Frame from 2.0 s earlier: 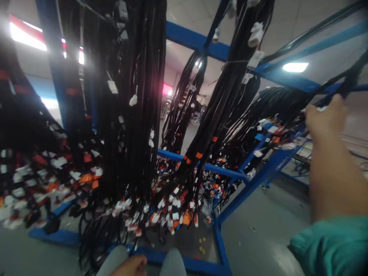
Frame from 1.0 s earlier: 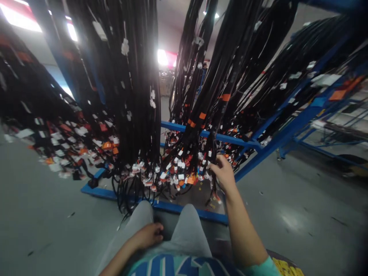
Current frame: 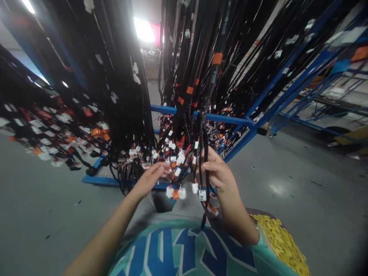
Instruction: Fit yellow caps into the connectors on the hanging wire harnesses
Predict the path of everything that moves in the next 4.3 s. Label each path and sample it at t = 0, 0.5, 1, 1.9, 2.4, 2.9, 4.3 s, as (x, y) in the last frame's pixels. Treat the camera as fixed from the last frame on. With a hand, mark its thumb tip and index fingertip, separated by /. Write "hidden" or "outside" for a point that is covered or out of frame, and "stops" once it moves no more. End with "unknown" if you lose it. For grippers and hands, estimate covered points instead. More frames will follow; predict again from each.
black wire harness with coloured connectors: (201, 153) (195, 153) (198, 155) (215, 160) (221, 158) (206, 162) (207, 164)
left hand: (165, 167)/(169, 167) (182, 158)/(185, 157) (203, 188)/(197, 158) (207, 186)/(204, 166) (169, 156)/(175, 149) (194, 178)/(194, 186) (212, 151)/(220, 157)
right hand: (200, 163)/(198, 151) (197, 155)/(196, 150) (190, 142)/(192, 139) unknown

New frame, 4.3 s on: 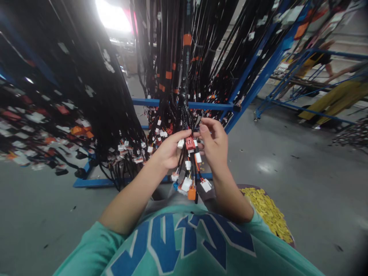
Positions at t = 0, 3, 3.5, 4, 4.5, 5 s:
small yellow cap: hidden hidden (231, 157) (211, 146) (205, 144) (207, 144)
left hand: (192, 132)/(199, 137) (191, 139)/(191, 143) (192, 140)/(191, 144) (190, 140)/(190, 145) stops
right hand: (201, 126)/(200, 120) (288, 228)/(293, 235) (233, 156)/(232, 157) (212, 146)/(209, 147) (208, 145)/(205, 145) (205, 145)/(204, 142)

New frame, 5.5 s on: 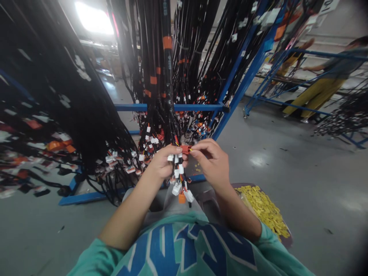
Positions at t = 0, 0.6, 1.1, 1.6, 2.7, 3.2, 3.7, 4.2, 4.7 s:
left hand: (182, 151)/(184, 154) (182, 154)/(183, 158) (183, 155)/(183, 158) (176, 140)/(186, 144) (189, 169)/(186, 162) (177, 172)/(183, 168) (176, 167)/(177, 168) (172, 162)/(175, 163) (175, 163)/(181, 162)
right hand: (192, 149)/(190, 152) (186, 152)/(186, 147) (187, 153)/(189, 153) (190, 144)/(188, 141) unknown

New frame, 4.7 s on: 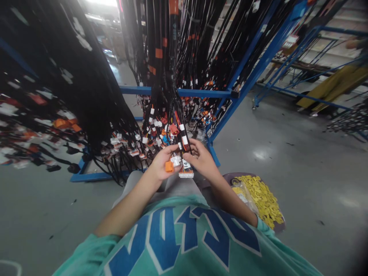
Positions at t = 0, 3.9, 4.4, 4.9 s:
small yellow cap: hidden hidden (205, 156) (195, 153)
left hand: (178, 146)/(183, 146) (184, 144)/(189, 145) (183, 149)/(188, 148) (185, 149)/(189, 149)

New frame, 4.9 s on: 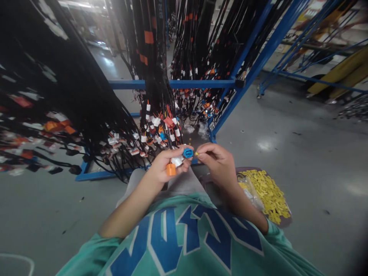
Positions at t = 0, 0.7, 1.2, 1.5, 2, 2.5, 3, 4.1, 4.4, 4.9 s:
black wire harness with coloured connectors: (172, 141) (171, 141) (172, 141) (170, 139) (170, 138) (171, 138) (175, 138) (182, 136) (182, 136) (178, 135)
left hand: (185, 150)/(190, 150) (188, 151)/(190, 152) (191, 154)/(190, 154) (182, 144)/(188, 149) (182, 150)/(186, 143) (185, 145)/(188, 151) (192, 150)/(191, 154) (198, 144)/(199, 145) (197, 145)/(198, 146) (193, 146)/(194, 146)
right hand: (196, 154)/(197, 155) (189, 154)/(193, 151) (189, 155)/(194, 154) (192, 146)/(194, 146) (182, 159)/(181, 157) (186, 156)/(184, 154) (190, 156)/(187, 155) (243, 197)/(246, 199) (247, 197)/(247, 198) (250, 200)/(249, 200)

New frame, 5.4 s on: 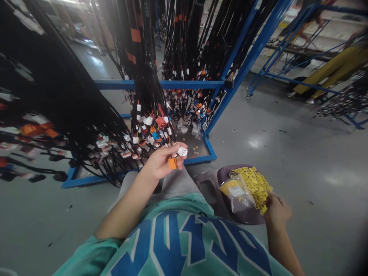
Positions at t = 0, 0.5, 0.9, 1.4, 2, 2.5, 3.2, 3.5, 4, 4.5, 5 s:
small yellow cap: hidden (208, 158) (193, 158) (188, 157) (189, 157) (191, 157) hidden hidden hidden hidden hidden
left hand: (181, 147)/(185, 148) (181, 148)/(185, 149) (180, 149)/(186, 149) (181, 150)/(185, 150) (181, 150)/(186, 149) (183, 149)/(186, 149) (185, 148)/(189, 148) (185, 147)/(189, 149) (186, 149)/(187, 150) (188, 154)/(186, 153) (175, 139)/(184, 141)
right hand: (265, 188)/(263, 188) (209, 160)/(206, 157) (191, 160)/(191, 159) (189, 158)/(187, 162) (191, 157)/(186, 159) (192, 157)/(189, 159) (191, 154)/(187, 157) (191, 154)/(187, 157) (192, 155)/(189, 157) (186, 157)/(189, 157) (185, 155)/(185, 153)

